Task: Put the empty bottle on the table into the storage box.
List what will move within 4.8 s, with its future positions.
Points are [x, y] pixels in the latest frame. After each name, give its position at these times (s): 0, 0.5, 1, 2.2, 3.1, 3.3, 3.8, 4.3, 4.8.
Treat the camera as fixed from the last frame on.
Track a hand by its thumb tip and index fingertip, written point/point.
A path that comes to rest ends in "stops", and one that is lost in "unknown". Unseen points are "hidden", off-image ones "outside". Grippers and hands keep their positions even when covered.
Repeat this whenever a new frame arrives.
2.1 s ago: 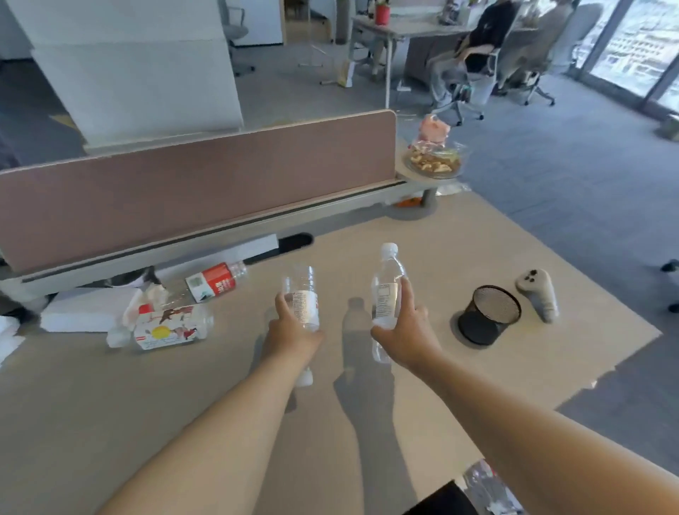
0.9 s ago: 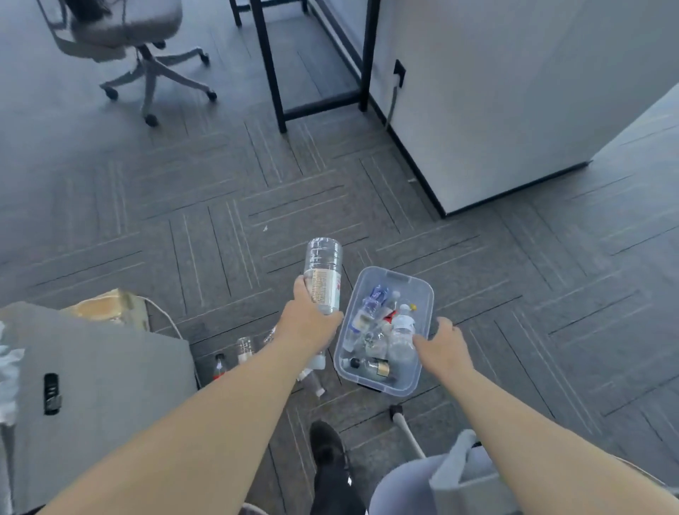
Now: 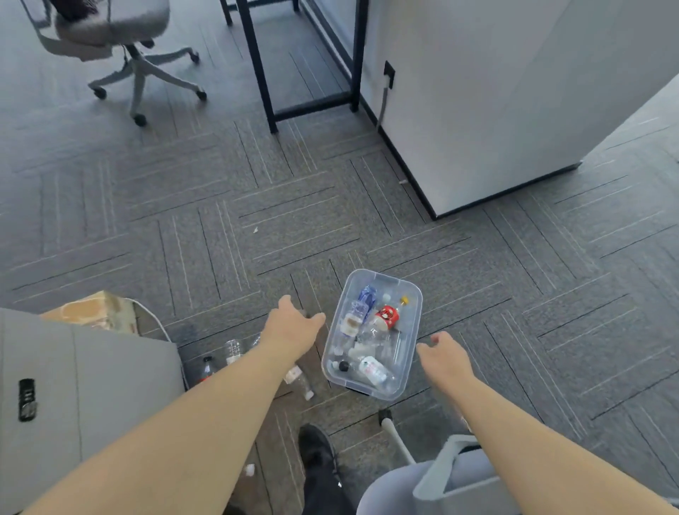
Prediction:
tea bottle with colorful fruit label: hidden hidden hidden hidden outside outside [64, 403] [236, 321] [313, 332]
large red-capped water bottle: hidden hidden hidden hidden outside outside [375, 347] [436, 338] [395, 342]
left hand: [320, 310]/[284, 292] outside unknown
right hand: [422, 344]/[428, 343] [157, 317]/[177, 306] unknown

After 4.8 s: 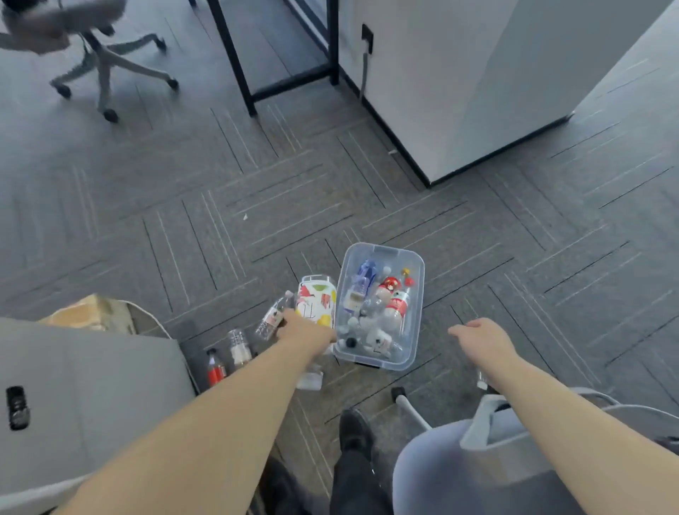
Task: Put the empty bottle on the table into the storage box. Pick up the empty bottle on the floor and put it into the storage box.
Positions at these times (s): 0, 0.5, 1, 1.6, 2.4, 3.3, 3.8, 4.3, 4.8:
tea bottle with colorful fruit label: [315, 310] [393, 349] stops
small water bottle with red and white label: [238, 434] [238, 434] [238, 434] [238, 434] [236, 424] [289, 411] [356, 347] [356, 322] [360, 324]
clear bottle with beige label: [240, 349] [240, 349] [240, 349] [240, 349] [233, 349] [308, 331] [397, 289] [394, 289] [388, 287]
left hand: [332, 340]/[287, 317] [357, 307]/[321, 291] [269, 355]/[242, 346] [211, 443]/[195, 450] [247, 416]/[235, 434] [300, 403]/[279, 408] [377, 349]/[356, 344] [354, 321]/[348, 318] [337, 337]/[326, 333]
right hand: [448, 328]/[463, 326] [456, 361]/[464, 357] [408, 354]/[412, 360] [294, 396]/[301, 397] [231, 372]/[245, 354] [313, 355]/[316, 340] [397, 313]/[402, 303] [395, 309]/[401, 300] [396, 304]/[400, 302]

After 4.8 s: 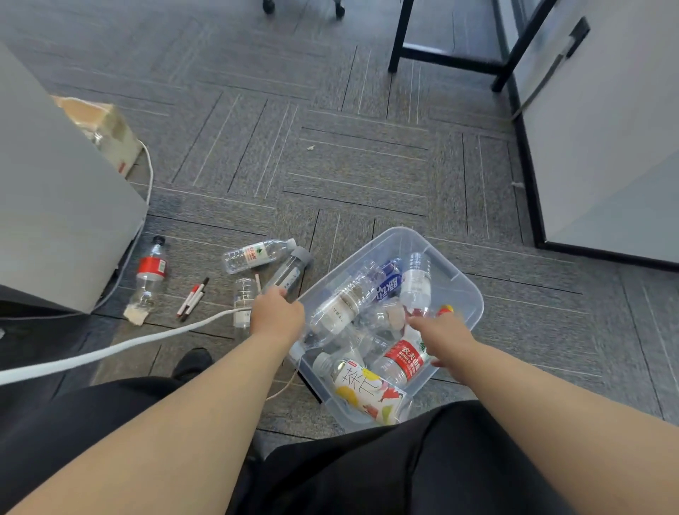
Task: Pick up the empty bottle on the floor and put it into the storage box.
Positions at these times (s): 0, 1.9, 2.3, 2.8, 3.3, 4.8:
clear bottle with beige label: [244, 308] [216, 292] [177, 273] [159, 234] [331, 288] [313, 319]
clear cylindrical bottle with gray cap: [286, 273] [286, 277] [291, 276] [281, 218] [458, 311] hidden
left hand: [291, 300]/[283, 288] [233, 309]/[212, 313] [204, 285]/[183, 288] [190, 258]/[163, 259] [335, 339]/[303, 312] [128, 281]/[119, 272]
right hand: [409, 319]/[417, 323] [277, 266]/[297, 265] [271, 284]/[283, 288] [257, 232]/[281, 235] [448, 347]/[472, 339] [364, 315]/[367, 330]

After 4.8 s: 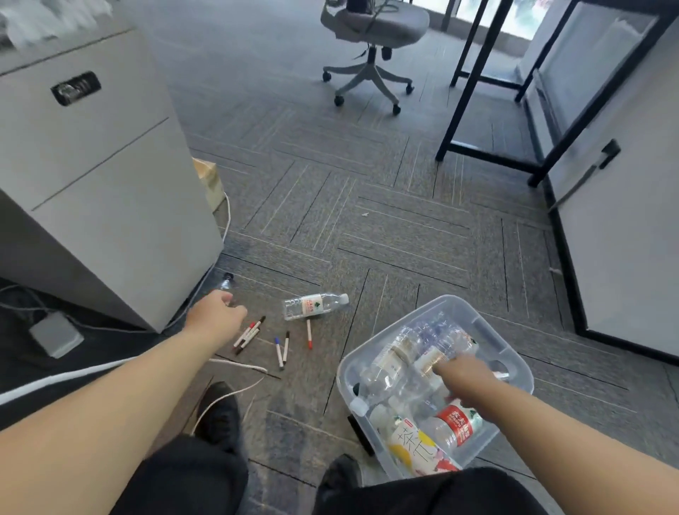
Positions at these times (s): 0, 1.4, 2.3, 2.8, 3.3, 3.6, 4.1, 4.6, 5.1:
cola bottle with black cap: [224, 287] [225, 307] [325, 292] [382, 375] [405, 349] [408, 353] [417, 360] stops
small water bottle with red and white label: [313, 306] [319, 309] [470, 277] [519, 407] [502, 405] [479, 385] [505, 400] stops
left hand: [244, 308]/[233, 299] [232, 324]/[214, 324] [342, 321]/[312, 306] [398, 407]/[371, 392] [419, 378]/[398, 356] [419, 378]/[400, 356] [439, 420]/[414, 386] outside outside
right hand: [437, 368]/[442, 381] [317, 315]/[310, 294] [455, 265]/[473, 286] [515, 381]/[509, 397] [495, 380]/[494, 395] [486, 362]/[487, 381] [561, 421]/[558, 424] outside outside

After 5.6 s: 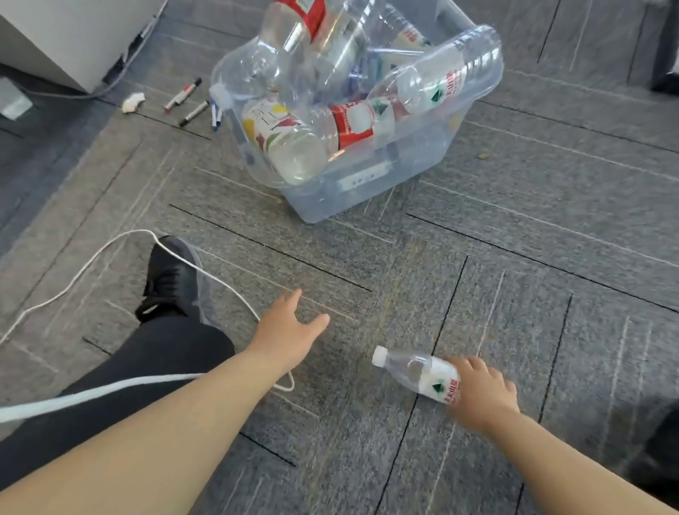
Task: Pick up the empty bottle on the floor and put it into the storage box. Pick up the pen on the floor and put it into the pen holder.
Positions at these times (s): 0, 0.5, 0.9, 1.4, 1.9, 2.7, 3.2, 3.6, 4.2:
small white-capped water bottle: [433, 378] [539, 34] [390, 26] outside outside hidden hidden hidden hidden
white marker with red cap: [247, 102] [247, 102] [247, 102] [247, 102] [247, 102] [247, 102] [248, 97] [230, 93] [218, 75]
white marker with black cap: [194, 113] [194, 113] [194, 113] [194, 113] [194, 113] [194, 113] [194, 113] [198, 106] [161, 89]
left hand: [330, 310]/[300, 281] [234, 133]/[209, 129] [247, 114]/[251, 120] [78, 46]/[90, 39] outside [141, 143]/[148, 138] [180, 134]/[183, 130] [198, 106]/[196, 104] [169, 93]/[169, 97]
right hand: [445, 404]/[450, 359] [496, 65]/[515, 95] outside/[404, 13] outside/[406, 18] outside [191, 115]/[185, 117] [242, 100]/[256, 102] [227, 94]/[237, 101] [214, 85]/[214, 89]

